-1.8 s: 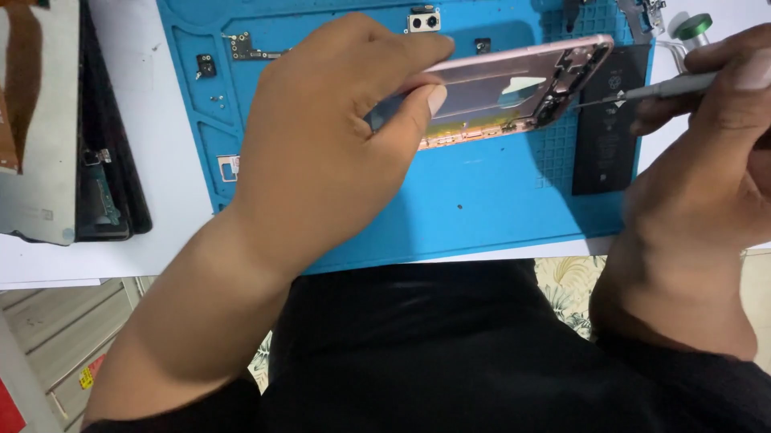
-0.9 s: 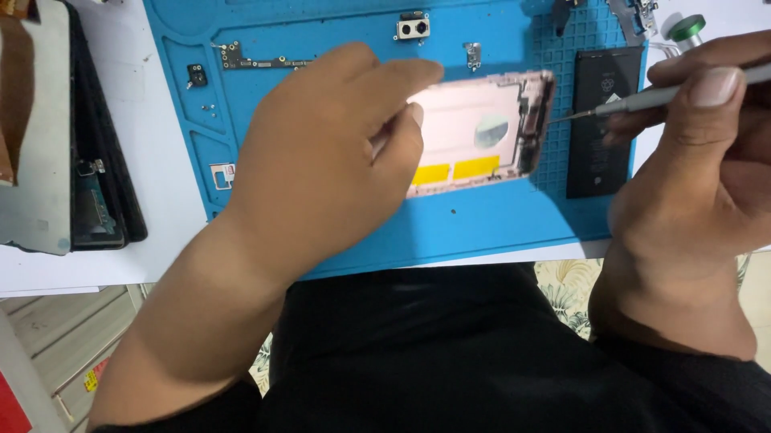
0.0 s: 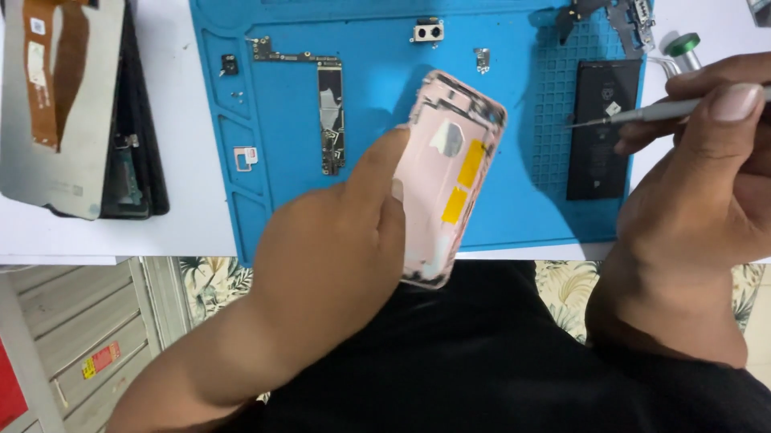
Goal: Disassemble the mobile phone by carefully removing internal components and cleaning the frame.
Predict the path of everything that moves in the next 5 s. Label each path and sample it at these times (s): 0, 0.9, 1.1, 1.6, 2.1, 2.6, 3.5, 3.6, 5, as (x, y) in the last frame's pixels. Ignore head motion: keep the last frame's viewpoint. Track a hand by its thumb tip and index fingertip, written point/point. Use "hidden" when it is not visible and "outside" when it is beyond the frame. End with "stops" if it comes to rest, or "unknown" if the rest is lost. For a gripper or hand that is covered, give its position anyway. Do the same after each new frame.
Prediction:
pink phone rear housing: (441, 178) (449, 179) (449, 180) (451, 180) (451, 180) (446, 158) (450, 158) (451, 161) (466, 154)
red-capped screwdriver: (669, 111) (661, 80) (518, 169) (498, 178) (534, 164) (544, 172) (730, 88) (716, 82) (674, 130)
left hand: (391, 200)/(400, 137) (429, 182)/(419, 126) (437, 176)/(425, 109) (441, 177)/(428, 121) (433, 230)/(422, 178) (430, 253)/(400, 243) (438, 261)/(435, 238) (436, 256)/(434, 240) (457, 269)/(459, 259)
right hand: (740, 97)/(692, 89) (630, 108)/(697, 13) (488, 174)/(501, 134) (477, 177)/(487, 146) (501, 166)/(513, 135) (487, 176)/(493, 122) (723, 99)/(742, 51) (714, 99)/(736, 56) (518, 217)/(522, 137)

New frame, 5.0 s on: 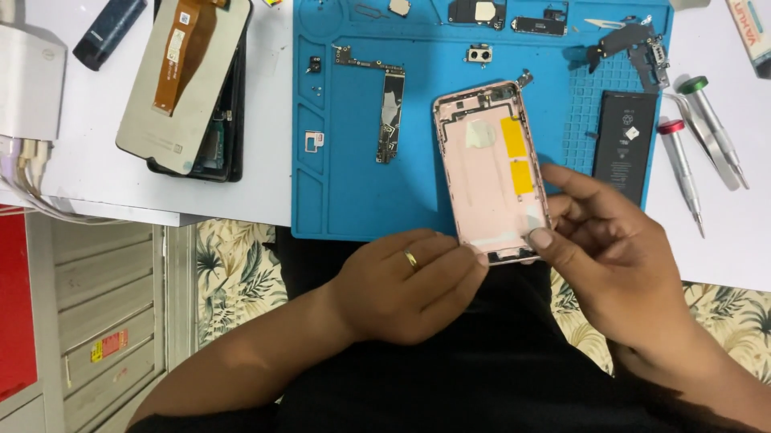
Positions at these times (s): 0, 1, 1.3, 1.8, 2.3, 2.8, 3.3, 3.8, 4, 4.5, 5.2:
pink phone rear housing: (493, 174) (491, 211) (478, 203) (482, 204) (479, 197) (480, 198) (479, 199) (481, 198) (481, 202) (480, 191) (474, 204)
black charging port flex cable: (629, 38) (629, 38) (629, 38) (629, 38) (629, 38) (634, 34) (633, 25) outside outside (637, 10) (643, 56)
left hand: (478, 271)/(480, 262) (446, 260)/(454, 245) (456, 254)/(451, 241) (474, 257)/(460, 249) (485, 310)/(469, 241) (479, 272)/(457, 219) (477, 268)/(454, 223) (474, 259)/(461, 221) (472, 259)/(460, 224) (469, 229)/(448, 209) (457, 230)/(437, 219)
right hand: (535, 236)/(542, 167) (538, 106)/(522, 91) (530, 120)/(513, 109) (580, 97)/(570, 89) unknown

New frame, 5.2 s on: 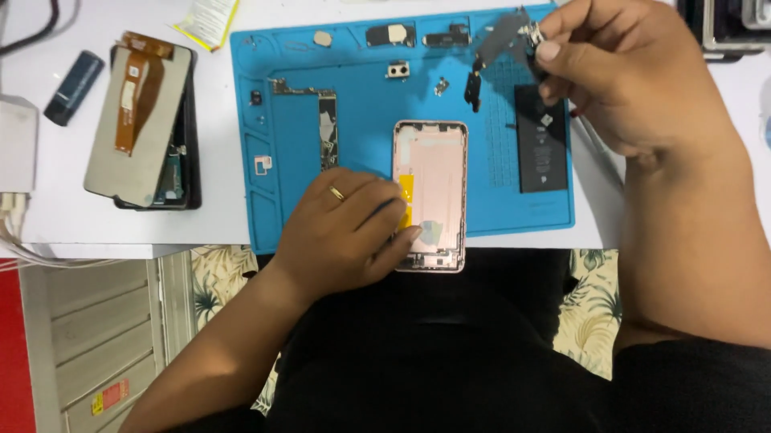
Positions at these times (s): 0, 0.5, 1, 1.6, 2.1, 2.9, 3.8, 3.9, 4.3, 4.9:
black charging port flex cable: (506, 36) (507, 58) (496, 134) (478, 134) (474, 136) (470, 139) (420, 148) (412, 152) (403, 140) (408, 130)
left hand: (416, 221)/(398, 214) (429, 248)/(409, 226) (465, 137)/(473, 127) (448, 130)/(473, 144) (456, 146)/(474, 133) (450, 152)/(466, 133) (389, 130)/(380, 88) (391, 134)/(390, 110) (398, 141)/(397, 155) (409, 146)/(406, 151)
right hand: (539, 50)/(539, 42) (525, 66)/(520, 57) (502, 128)/(491, 105) (500, 142)/(499, 102) (502, 142)/(506, 106) (494, 141)/(504, 115) (471, 155)/(475, 111) (465, 164)/(467, 124) (454, 164)/(456, 144) (455, 160)/(458, 143)

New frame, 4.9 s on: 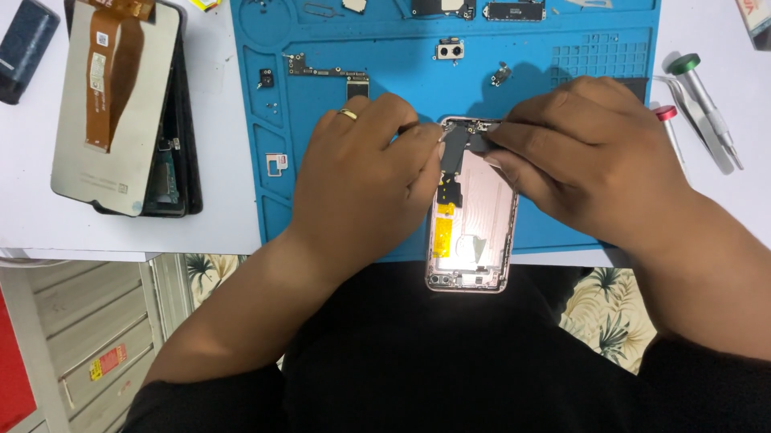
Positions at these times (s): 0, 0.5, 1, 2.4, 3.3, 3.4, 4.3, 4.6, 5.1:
black charging port flex cable: (458, 146) (462, 148) (467, 149) (478, 148) (480, 141) (479, 141) (472, 145) (461, 145) (461, 145)
left hand: (433, 136)/(429, 142) (436, 136)/(425, 149) (443, 172)/(450, 142) (436, 161)/(460, 133) (440, 170)/(463, 137) (436, 170)/(463, 138) (433, 159)/(452, 138) (472, 279)/(459, 252) (458, 279)/(454, 265)
right hand: (487, 155)/(493, 135) (486, 156)/(493, 134) (485, 156)/(490, 135) (494, 171)/(489, 138) (506, 178)/(508, 136) (504, 177)/(505, 135) (503, 167)/(502, 127) (531, 128)/(537, 100) (638, 36)/(632, 46)

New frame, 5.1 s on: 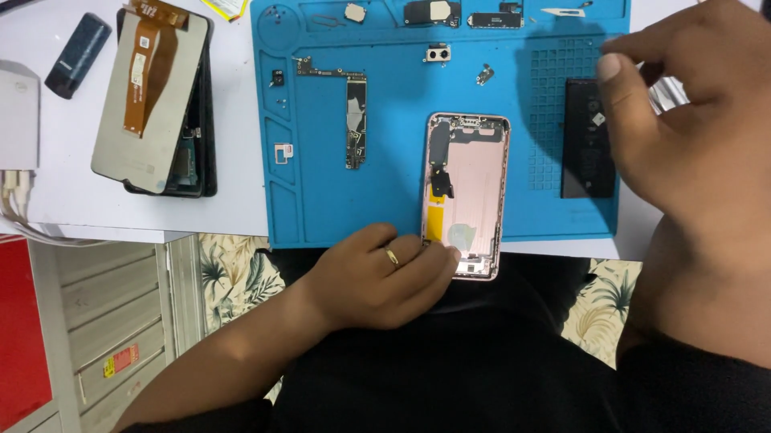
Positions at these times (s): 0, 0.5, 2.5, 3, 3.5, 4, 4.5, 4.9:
pink phone rear housing: (465, 196) (463, 189) hidden hidden hidden (656, 4) outside outside
left hand: (454, 273)/(449, 258) (454, 264)/(453, 258) (471, 258)/(443, 206) (471, 256)/(445, 205) (457, 236)/(432, 210) (386, 152)/(370, 124) (354, 148)/(357, 135) (356, 142)/(346, 108)
right hand: (608, 52)/(606, 62) (577, 108)/(583, 65) unknown

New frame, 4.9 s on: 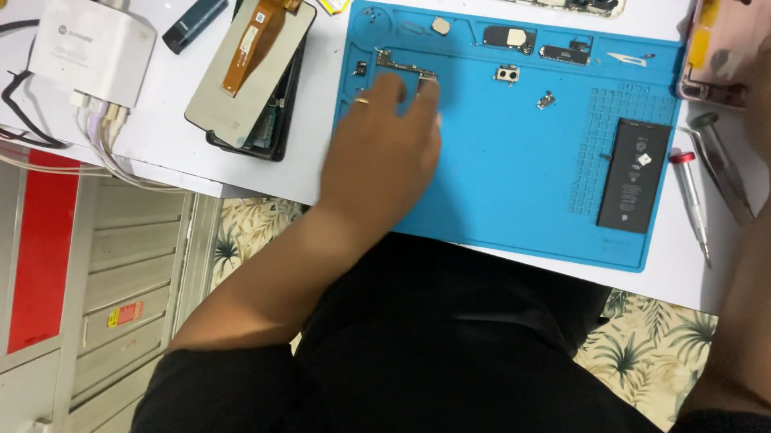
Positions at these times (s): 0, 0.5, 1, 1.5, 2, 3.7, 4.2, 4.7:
pink phone rear housing: (720, 42) (719, 53) (719, 48) (720, 52) (718, 52) (733, 66) stops
display panel with orange flex cable: (251, 65) (266, 41) (251, 39) (237, 49) (252, 65) (454, 154) (452, 180) (513, 165)
left hand: (431, 119)/(432, 85) (295, 77)/(238, 1) (277, 67)/outside (272, 69)/outside (298, 93)/(217, 4) (453, 210)/(477, 93) (449, 234)/(478, 121) (503, 208)/(560, 101)
right hand: (714, 47)/(694, 14) outside (755, 47)/(746, 53) (734, 57)/(747, 51) (729, 62)/(745, 61) (702, 72)/(712, 77) (560, 168)/(558, 159) (590, 189)/(589, 108)

